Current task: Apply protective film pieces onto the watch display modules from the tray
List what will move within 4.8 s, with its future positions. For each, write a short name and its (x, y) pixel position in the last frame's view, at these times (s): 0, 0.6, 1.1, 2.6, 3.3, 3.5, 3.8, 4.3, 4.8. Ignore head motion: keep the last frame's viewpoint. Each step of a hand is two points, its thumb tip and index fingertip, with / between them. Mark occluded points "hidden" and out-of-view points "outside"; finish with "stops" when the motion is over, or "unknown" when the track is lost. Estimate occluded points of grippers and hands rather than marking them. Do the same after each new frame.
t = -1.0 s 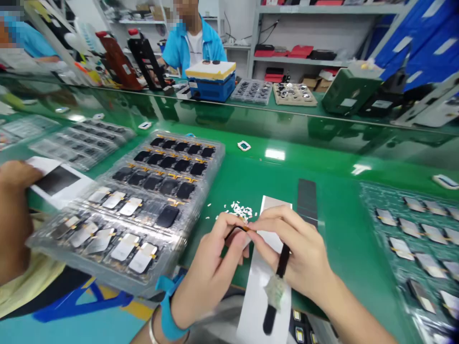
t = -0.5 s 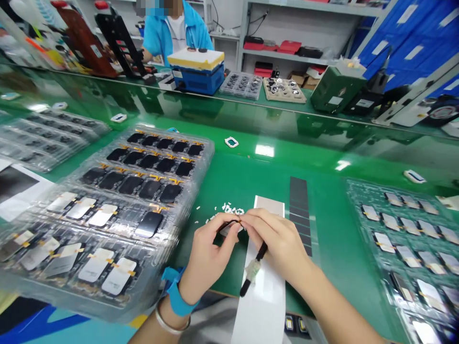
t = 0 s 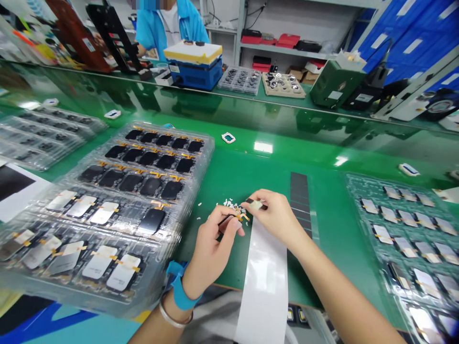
black tweezers with taped handle: (258, 205) (271, 212) (266, 218) (312, 207) (333, 241) (332, 241) stops
watch display module: (231, 222) (232, 223) (233, 224) hidden (261, 225) stops
small gray film piece: hidden hidden hidden (270, 212) (266, 227) stops
left hand: (236, 218)/(238, 221) (236, 220)/(236, 219) (238, 221)/(236, 222) (272, 241)/(280, 241) (259, 219)/(263, 223) stops
right hand: (244, 204)/(244, 210) (237, 216)/(238, 226) (248, 212)/(246, 219) (290, 204)/(295, 207) (297, 228)/(309, 233) (294, 229)/(306, 234) stops

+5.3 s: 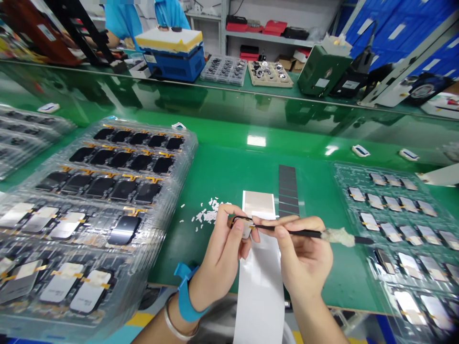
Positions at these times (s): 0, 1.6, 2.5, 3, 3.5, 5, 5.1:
black tweezers with taped handle: (314, 234) (313, 201) hidden hidden hidden (268, 211) (269, 212)
watch display module: (242, 226) (108, 219) (92, 226) stops
watch display module: (124, 229) (124, 229) (132, 213) (241, 219) (227, 225) (224, 227) (222, 226)
small gray film piece: (246, 228) (111, 214) (96, 220) stops
left hand: (241, 219)/(246, 222) (100, 212)/(103, 206) (129, 222)/(141, 228) (245, 226)/(248, 209) (238, 223)/(240, 221) (231, 224)/(226, 225) (230, 224)/(226, 224)
right hand: (277, 226)/(287, 229) (273, 194)/(283, 199) unknown

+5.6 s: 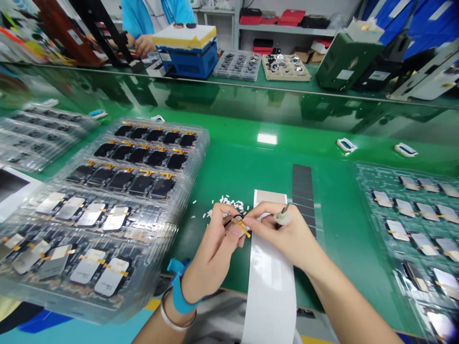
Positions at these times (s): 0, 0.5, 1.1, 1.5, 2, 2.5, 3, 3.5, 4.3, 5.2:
black tweezers with taped handle: (281, 216) (271, 203) (302, 205) (304, 204) (362, 233) (346, 238) (340, 240) (340, 243) (357, 211) (321, 201)
white film backing sheet: (272, 268) (272, 268) (283, 270) (282, 271) (273, 250) stops
watch display module: (235, 225) (238, 223) (269, 242) (268, 239) (255, 226) (257, 225) (256, 226) (256, 226) (243, 242) (143, 221)
small gray film piece: hidden hidden (261, 207) (261, 207) (271, 215) (262, 222) (259, 228) (259, 228) hidden (146, 215)
left hand: (238, 222)/(237, 222) (241, 221)/(240, 222) (269, 246)/(276, 237) (270, 244)/(276, 239) (255, 215)/(255, 216) (263, 224)/(254, 219) (253, 222)/(256, 220) (252, 221)/(254, 219) (248, 246)/(243, 243) unknown
right hand: (243, 220)/(244, 227) (263, 207)/(259, 218) (280, 204)/(282, 206) (284, 202)/(287, 204) (320, 218)/(331, 222) (307, 225)/(318, 230) (300, 228)/(310, 232) (300, 227)/(311, 233) (315, 200)/(324, 202) (284, 197)/(288, 200)

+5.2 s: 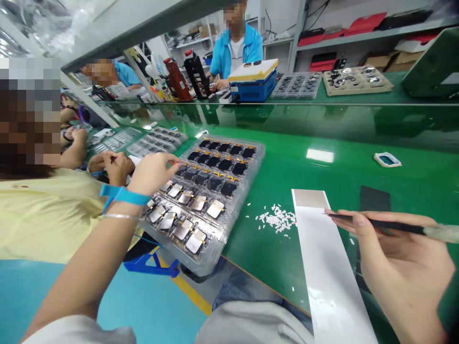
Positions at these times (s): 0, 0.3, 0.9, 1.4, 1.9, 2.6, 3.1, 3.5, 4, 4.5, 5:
black tweezers with taped handle: (402, 227) (417, 229) (362, 222) (362, 216) (333, 262) (320, 253) (304, 210) (316, 252) (311, 219) (337, 224) (335, 230)
watch display module: (179, 170) (183, 171) hidden hidden (291, 232) (287, 230) (302, 259) (284, 228) (298, 251) (288, 230) (287, 230)
right hand: (349, 215)/(353, 220) (345, 215)/(359, 216) (348, 222)/(336, 220) (340, 218)/(336, 220) (314, 237)/(310, 232) (313, 230)/(309, 233) (298, 213)/(293, 215) (308, 232)/(298, 225) (306, 223)/(305, 230) (304, 225)/(305, 237) (301, 227)/(300, 235)

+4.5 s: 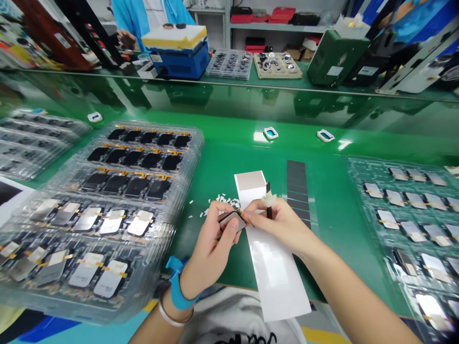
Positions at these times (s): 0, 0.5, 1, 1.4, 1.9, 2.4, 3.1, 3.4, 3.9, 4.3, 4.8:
black tweezers with taped handle: (269, 203) (269, 208) (269, 215) (267, 206) (296, 174) (299, 173) (330, 183) (306, 181) (279, 169) (272, 166) (327, 215)
watch display module: (232, 220) (231, 219) (233, 220) (233, 220) (267, 226) (268, 226) (266, 219) (267, 221) (267, 221) (267, 222) (250, 220)
small gray film piece: hidden hidden hidden hidden (259, 185) (259, 185) (269, 187) (264, 186) (261, 188) (263, 193) (262, 217)
left hand: (235, 217)/(234, 220) (235, 216)/(235, 217) (236, 217)/(236, 217) (239, 219)/(235, 217) (270, 231)/(275, 230) (269, 232)/(273, 234) (269, 225)/(272, 222) (269, 225)/(273, 224) (269, 226)/(273, 227) (269, 226)/(273, 228) (252, 210)/(251, 211)
right hand: (241, 214)/(245, 223) (241, 214)/(242, 222) (242, 215)/(242, 223) (249, 206)/(246, 216) (273, 175)/(279, 178) (275, 174)/(279, 177) (294, 179)/(299, 182) (281, 184)/(284, 184) (265, 178)/(268, 179) (260, 179)/(265, 177) (305, 207)/(309, 211)

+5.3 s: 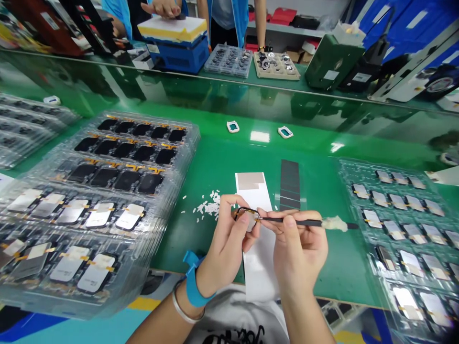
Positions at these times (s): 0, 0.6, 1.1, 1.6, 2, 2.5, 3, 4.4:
black tweezers with taped handle: (308, 223) (307, 222) (308, 223) (316, 225) (319, 229) (309, 228) (299, 227) (263, 235)
watch display module: (247, 218) (247, 217) (247, 218) (244, 220) (197, 275) hidden hidden hidden
watch display module: (82, 172) (82, 172) (82, 172) (82, 172) (82, 172) (82, 172) (83, 174) (241, 206)
left hand: (247, 210)/(248, 212) (247, 210)/(247, 213) (246, 211)/(248, 213) (254, 213)/(244, 213) (198, 274)/(205, 264) unknown
right hand: (286, 215)/(290, 218) (284, 214)/(290, 217) (285, 215)/(291, 217) (295, 216)/(299, 218) (293, 216)/(299, 220) unknown

